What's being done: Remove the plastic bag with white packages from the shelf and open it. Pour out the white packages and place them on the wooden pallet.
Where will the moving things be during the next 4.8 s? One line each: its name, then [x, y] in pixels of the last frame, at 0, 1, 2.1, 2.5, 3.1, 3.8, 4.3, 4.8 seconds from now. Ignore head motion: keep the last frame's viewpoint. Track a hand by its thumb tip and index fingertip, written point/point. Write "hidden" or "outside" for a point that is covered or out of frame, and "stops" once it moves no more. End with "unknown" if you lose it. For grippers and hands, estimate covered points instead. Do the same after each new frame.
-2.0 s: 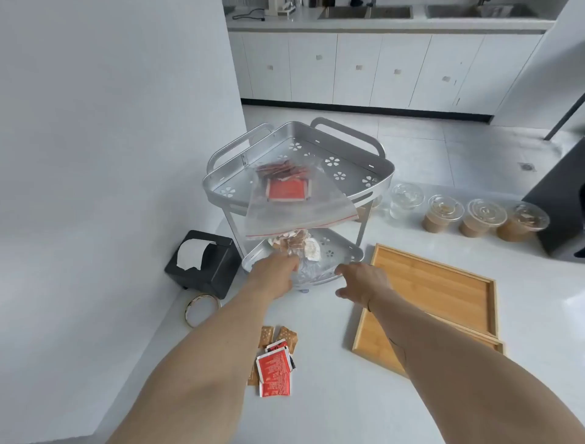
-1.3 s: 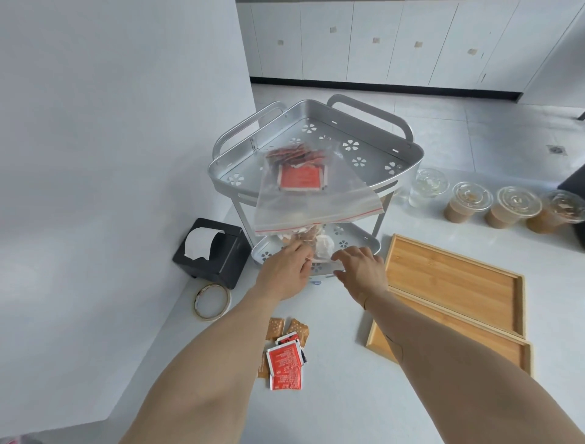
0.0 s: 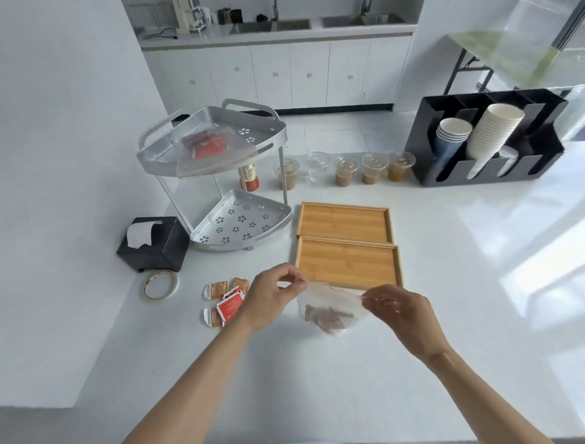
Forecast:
clear zip bag for white packets: [331, 308] [368, 330] [372, 332] [371, 334] [364, 319] [381, 329] [362, 298] [369, 268]
bunch of white packets: [329, 319] hidden hidden hidden [362, 318] [356, 311] [353, 307] [355, 275]
left hand: [303, 283]/[305, 283] [364, 322]/[368, 332] [374, 324]/[373, 333] [368, 325]/[369, 332] [333, 300]/[327, 308] [371, 322]/[362, 332] [318, 329]/[314, 314] [330, 295]/[332, 297]
right hand: [364, 304]/[363, 305] [382, 353]/[383, 353] [374, 316]/[373, 326] [367, 315]/[371, 332] [402, 314]/[411, 324] [378, 281]/[394, 305] [371, 280]/[375, 293] [384, 235]/[387, 242]

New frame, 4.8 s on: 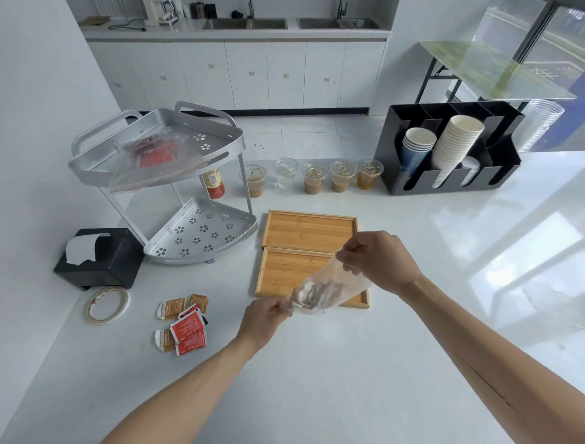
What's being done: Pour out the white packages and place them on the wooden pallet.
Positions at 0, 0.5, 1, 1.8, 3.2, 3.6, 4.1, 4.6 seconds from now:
clear zip bag for white packets: [327, 287] [309, 261] [309, 247] [315, 234] [326, 221] [326, 219] [312, 229] [246, 315]
bunch of white packets: [313, 295] [279, 276] [275, 262] [291, 261] [303, 259] [301, 270] [305, 267] [305, 267]
left hand: [290, 312]/[292, 316] [256, 269]/[255, 273] [261, 248]/[261, 245] [272, 227]/[276, 226] [293, 201]/[299, 206] [288, 198]/[294, 201] [257, 218]/[263, 217] [205, 291]/[205, 294]
right hand: [341, 253]/[344, 261] [341, 254]/[338, 258] [331, 262]/[329, 265] [327, 260]/[326, 262] [324, 257]/[322, 261] [327, 253]/[326, 253] [331, 251]/[331, 253] [290, 276]/[293, 279]

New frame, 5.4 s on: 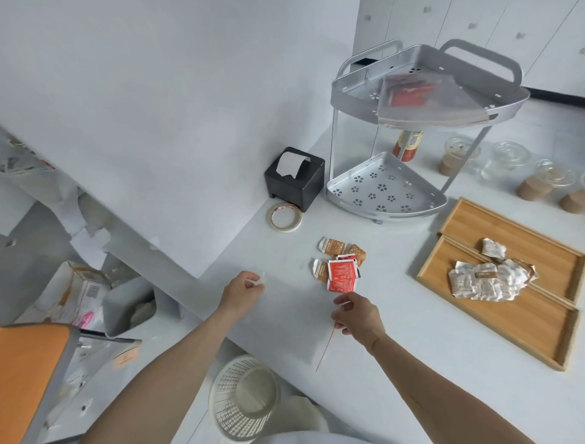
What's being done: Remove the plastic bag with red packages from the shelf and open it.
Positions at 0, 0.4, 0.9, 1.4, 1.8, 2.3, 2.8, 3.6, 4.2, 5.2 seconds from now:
clear zip bag for white packets: [288, 320] [288, 320] [301, 306] stops
clear zip bag for red packets: [425, 101] [425, 101] [425, 101] [425, 101] [447, 86] [584, 135] [533, 379] [511, 366] [500, 389] [494, 387]
large bunch of red packets: [409, 93] [409, 93] [409, 93] [409, 93] [418, 106] [513, 182] [506, 380] [489, 374] [477, 393] [470, 390]
left hand: [261, 284]/[259, 282] [262, 290]/[259, 284] [287, 231]/[284, 226] [384, 129]/[391, 95] [415, 62]/[415, 67] outside [509, 331]/[523, 335] [531, 370]/[526, 376] [540, 382]/[522, 381] [517, 366]/[522, 380]
right hand: [338, 316]/[335, 307] [334, 312]/[337, 303] [389, 251]/[396, 243] [461, 144]/[482, 107] [519, 77]/[508, 84] outside outside [525, 396]/[539, 396] [541, 359]/[532, 375] [531, 375]/[517, 387]

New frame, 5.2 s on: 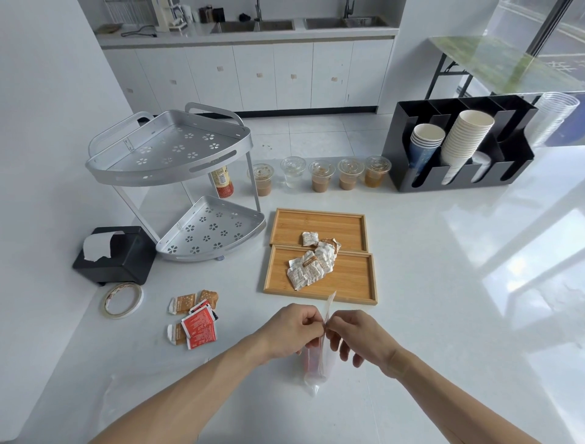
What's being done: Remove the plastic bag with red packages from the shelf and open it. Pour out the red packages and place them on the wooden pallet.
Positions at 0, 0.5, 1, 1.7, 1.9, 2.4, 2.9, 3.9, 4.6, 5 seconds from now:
clear zip bag for red packets: [318, 352] [322, 344] [330, 338] [314, 337] [309, 321] [335, 261] [329, 206] [335, 198] [343, 190] [348, 181]
large bunch of red packets: [315, 363] [316, 356] [320, 349] [312, 342] [308, 324] [311, 274] [300, 216] [333, 221] [338, 227] [338, 227]
left hand: [320, 327]/[324, 336] [300, 310]/[291, 319] [320, 313]/[308, 325] [280, 332]/[279, 329] [292, 338]/[288, 310] [300, 285]/[294, 282] [293, 207]/[294, 206] [325, 177]/[325, 176] [335, 168]/[337, 166] [336, 160]/[339, 158]
right hand: [331, 327]/[329, 342] [360, 323]/[373, 336] [347, 292]/[363, 308] [323, 296]/[329, 312] [318, 283]/[326, 300] [353, 219]/[360, 231] [364, 191]/[364, 198] [354, 217]/[353, 223] [359, 213]/[358, 219] [367, 203]/[364, 210]

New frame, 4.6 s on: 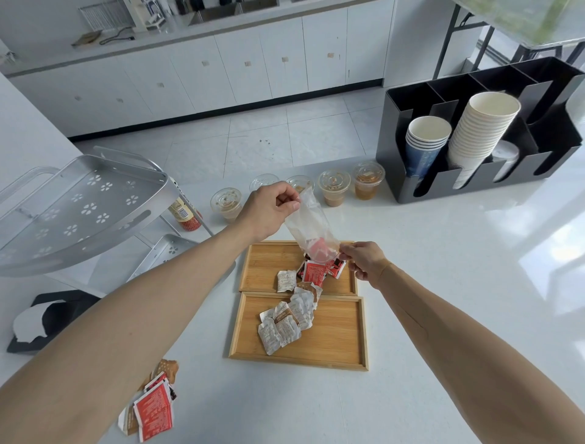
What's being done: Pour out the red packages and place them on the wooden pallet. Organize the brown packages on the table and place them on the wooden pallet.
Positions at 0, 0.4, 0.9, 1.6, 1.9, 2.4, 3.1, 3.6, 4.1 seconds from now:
clear zip bag for red packets: [313, 229] [316, 218] [302, 235] [158, 372] outside outside outside stops
left hand: [296, 204]/[298, 202] [294, 195]/[297, 193] [261, 216]/[260, 215] [87, 368]/[81, 368] outside/[22, 443] outside [38, 437]/[43, 424] [131, 382]/[139, 356] [132, 388]/[133, 375]
right hand: [342, 247]/[340, 256] [349, 235]/[346, 246] [345, 231]/[352, 237] [204, 331]/[209, 307] [147, 412]/[150, 386] [106, 442]/[107, 423] [128, 398]/[134, 394] [167, 358]/[169, 344] [176, 363]/[178, 360]

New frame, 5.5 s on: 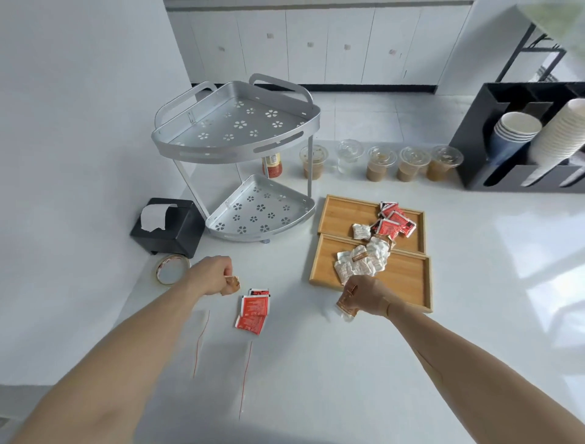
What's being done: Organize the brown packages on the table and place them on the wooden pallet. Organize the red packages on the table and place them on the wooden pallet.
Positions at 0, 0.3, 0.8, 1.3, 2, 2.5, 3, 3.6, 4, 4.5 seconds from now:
brown packet with white edge: [232, 282] [295, 248] [358, 226] [358, 226] [399, 271] [393, 276] stops
brown packet with white edge: [347, 305] [391, 284] [398, 275] [399, 277] [414, 288] [412, 289] [408, 281] [415, 287] stops
brown packet with white edge: [229, 287] [292, 254] [354, 233] [354, 232] [397, 276] [391, 285] stops
single white packet: [361, 232] [361, 232] [361, 232] [364, 225] [404, 271] hidden hidden hidden hidden hidden
left hand: [233, 292]/[232, 277] [293, 261]/[291, 252] [360, 237]/[357, 217] [359, 236]/[353, 222] [403, 284]/[395, 268] [398, 286]/[390, 256] [373, 281]/[361, 261] [241, 317]/[241, 302] [232, 313]/[231, 300] [255, 311]/[254, 292]
right hand: [349, 302]/[348, 293] [390, 280]/[388, 273] [397, 268]/[395, 262] [400, 268]/[399, 264] [421, 278]/[413, 277] [419, 279]/[416, 269] [400, 285]/[404, 277] [311, 307]/[313, 297] [275, 307]/[274, 291] [269, 284]/[264, 278]

